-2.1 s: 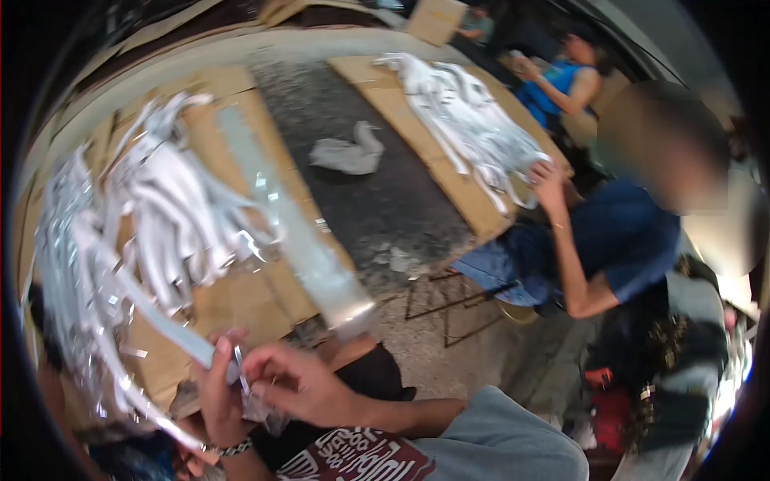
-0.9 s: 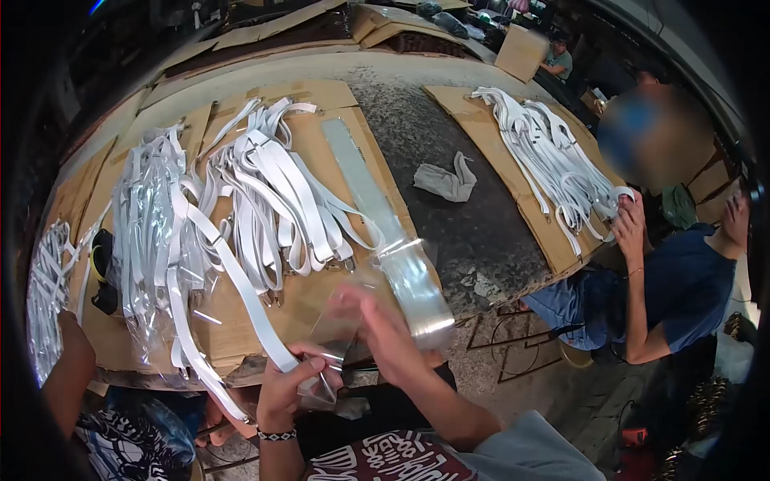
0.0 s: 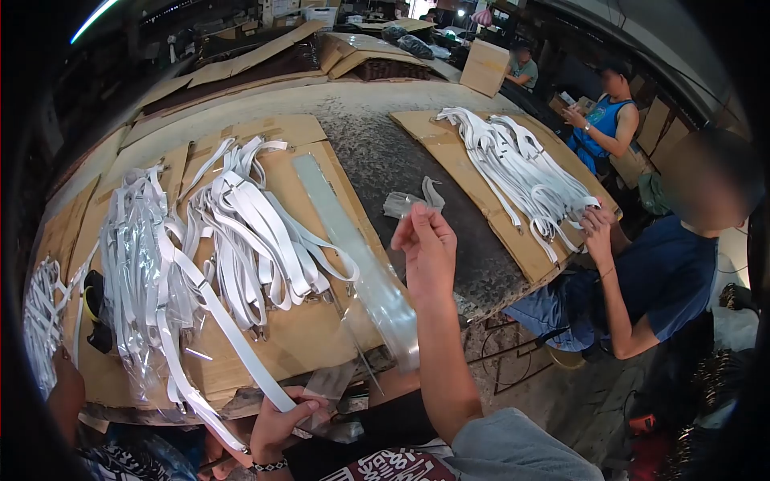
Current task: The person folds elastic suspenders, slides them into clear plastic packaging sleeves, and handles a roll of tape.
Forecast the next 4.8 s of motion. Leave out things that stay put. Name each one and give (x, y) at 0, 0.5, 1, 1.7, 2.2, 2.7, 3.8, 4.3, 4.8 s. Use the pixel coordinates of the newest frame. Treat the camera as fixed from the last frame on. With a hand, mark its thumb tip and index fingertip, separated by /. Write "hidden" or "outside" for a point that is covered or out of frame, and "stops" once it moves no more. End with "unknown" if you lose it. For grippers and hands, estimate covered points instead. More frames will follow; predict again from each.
white elastic suspenders: (201, 285) (201, 284) (194, 285) (196, 282) (219, 281) stops
clear plastic sleeve: (361, 319) (368, 331) (370, 338) (319, 388) stops
left hand: (315, 405)/(318, 399) (287, 380)/(296, 384) (269, 402)/(259, 375) (261, 314)/(245, 265) (290, 315)/(273, 267) (274, 317)/(256, 271) (278, 320)/(258, 271) (284, 323)/(261, 275) (282, 327)/(263, 282)
right hand: (422, 206)/(412, 220) (417, 213)/(409, 226) (405, 236)/(399, 248) (317, 345)/(323, 347) (310, 354)/(318, 352) (308, 352)/(314, 353) (304, 361)/(306, 359) (306, 363)/(309, 359) (307, 366)/(312, 361)

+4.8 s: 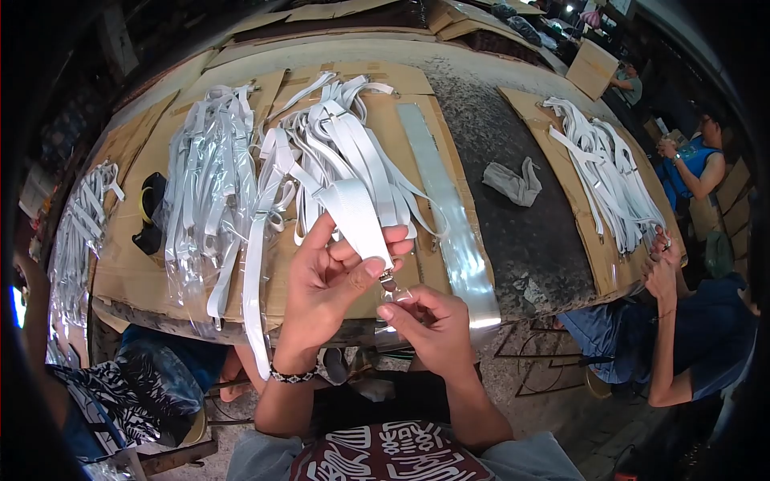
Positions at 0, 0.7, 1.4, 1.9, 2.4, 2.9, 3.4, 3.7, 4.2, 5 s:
white elastic suspenders: (319, 192) (317, 192) (316, 192) (301, 189) (312, 197) (260, 160) (216, 191) (173, 186) (158, 154) (145, 228)
clear plastic sleeve: (391, 337) (391, 334) (387, 333) (377, 341) (391, 370) (380, 383) (369, 386) (358, 388) (360, 411) (355, 384)
left hand: (381, 260)/(369, 208) (377, 258)/(365, 202) (378, 278)/(385, 236) (366, 284)/(384, 292) (284, 169)/(276, 167) (196, 99)/(209, 101) (73, 109)/(120, 67) unknown
right hand: (385, 312)/(390, 308) (383, 311)/(388, 305) (376, 301)/(378, 295) (379, 310)/(372, 312) (391, 332)/(381, 337) (381, 359)/(372, 360) (364, 368)/(354, 357) (348, 356)/(339, 350) (367, 404)/(347, 392) (346, 366)/(331, 360)

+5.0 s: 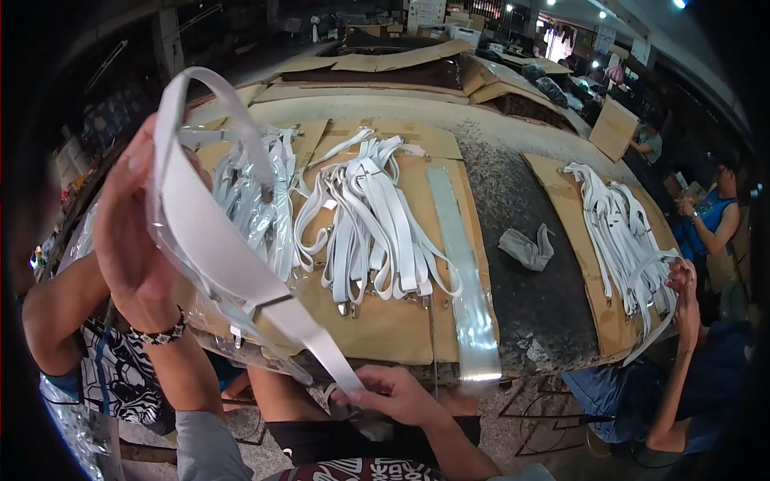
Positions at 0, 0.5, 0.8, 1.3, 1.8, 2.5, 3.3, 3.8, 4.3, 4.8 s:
white elastic suspenders: (211, 247) (207, 242) (173, 327) (199, 296) (241, 292) (262, 291) (308, 328) (326, 345) (344, 369) (333, 352)
clear plastic sleeve: (359, 411) (358, 410) (361, 414) (362, 410) (356, 411) (356, 412) (351, 414) (351, 416) (352, 415) (345, 401)
left hand: (128, 162)/(175, 106) (119, 152)/(160, 110) (113, 191)/(164, 128) (137, 198)/(178, 140) (178, 215)/(217, 171) (225, 268)/(253, 230) (287, 334)/(295, 307) (309, 350)/(316, 332) (326, 378)/(335, 360) (322, 362)/(325, 344)
right hand: (353, 395)/(340, 388) (356, 398)/(347, 388) (352, 400)/(344, 389) (349, 394)/(343, 381) (348, 394)/(343, 383) (349, 394)/(344, 380) (348, 398)/(343, 382) (344, 406)/(341, 387) (339, 404)/(330, 390) (352, 388)/(348, 381)

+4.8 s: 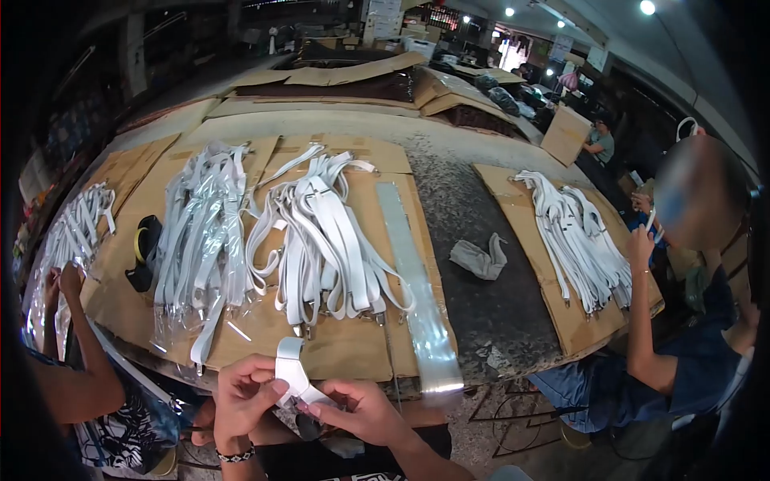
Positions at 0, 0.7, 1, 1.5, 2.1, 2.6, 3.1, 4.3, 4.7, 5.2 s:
white elastic suspenders: (292, 376) (301, 375) (295, 369) (294, 368) (283, 369) (165, 333) (165, 170) (198, 242) (213, 240) hidden
clear plastic sleeve: (310, 423) (313, 417) (303, 405) (304, 406) (296, 403) (242, 389) (226, 283) (183, 295) (205, 288) hidden
left hand: (283, 388)/(283, 369) (300, 388)/(301, 374) (317, 397)/(310, 368) (317, 399)/(314, 368) (300, 404)/(295, 372) (114, 310)/(96, 223) (85, 85)/(109, 53) (206, 211)/(212, 187) (231, 207)/(237, 182) (273, 258)/(274, 240)
right hand: (315, 411)/(311, 404) (327, 396)/(325, 393) (331, 396)/(333, 388) (336, 401)/(338, 394) (345, 422)/(343, 398) (329, 451)/(317, 433) (340, 447)/(332, 436) (336, 435)/(341, 431) (336, 435)/(340, 431) (584, 324)/(587, 299)

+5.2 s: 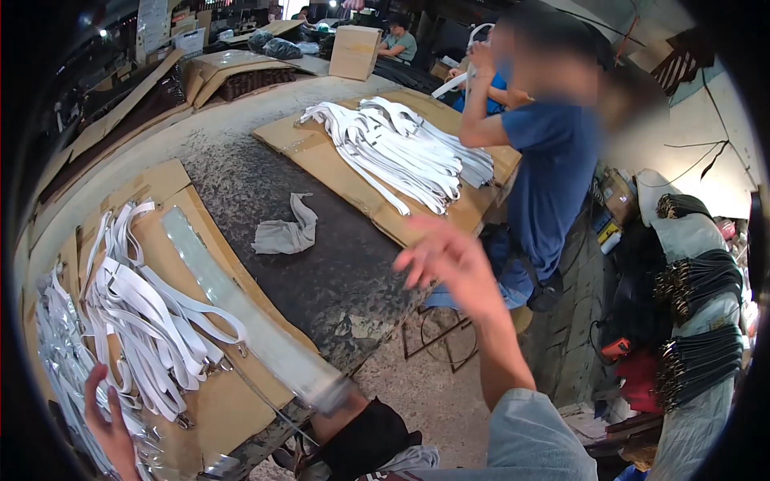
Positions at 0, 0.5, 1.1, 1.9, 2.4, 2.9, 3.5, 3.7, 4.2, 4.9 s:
white elastic suspenders: (156, 292) (156, 292) (156, 292) (156, 292) (144, 289) (149, 306) (154, 326) stops
left hand: (106, 389)/(96, 370) (175, 443)/(186, 441) (192, 445)/(187, 432) (190, 433)/(190, 425) (182, 441)/(177, 431) (181, 408)/(175, 409) (192, 449)/(180, 435) (201, 448)/(187, 434) (186, 455)/(171, 436) (205, 455)/(183, 442)
right hand: (421, 259)/(410, 225) (413, 225)/(412, 224) (465, 118)/(474, 100) (177, 419)/(176, 407) (153, 332)/(158, 312) (184, 382)/(185, 369) (234, 416)/(227, 390) (235, 418)/(235, 403) (253, 313)/(261, 305) (256, 301)/(265, 295)

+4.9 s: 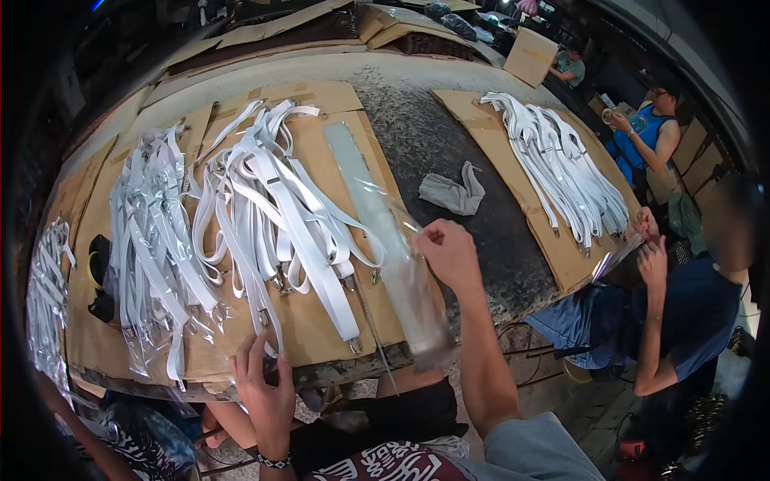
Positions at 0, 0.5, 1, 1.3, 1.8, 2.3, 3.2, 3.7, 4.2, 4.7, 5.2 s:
clear plastic sleeve: (395, 247) (290, 333) (261, 406) (304, 383) (322, 401) (311, 403) (308, 403) (299, 408) (300, 410) (304, 402) (301, 399)
left hand: (280, 360)/(264, 337) (279, 367)/(299, 351) (248, 388)/(257, 372) (341, 430)/(352, 423) (343, 428)/(340, 402) (314, 394)/(312, 390) (308, 394)/(309, 405) (297, 400)/(298, 403) (298, 398)/(300, 404) (309, 395)/(309, 398) (299, 387)/(301, 389)
right hand: (419, 239)/(427, 238) (300, 408)/(312, 391) (304, 435)/(289, 414) (305, 359)/(291, 352) (326, 366)/(321, 362) (319, 390)/(323, 384) (311, 390)/(328, 396) (306, 395)/(314, 394) (307, 397)/(317, 402) (303, 392)/(320, 401) (311, 393)/(307, 379)

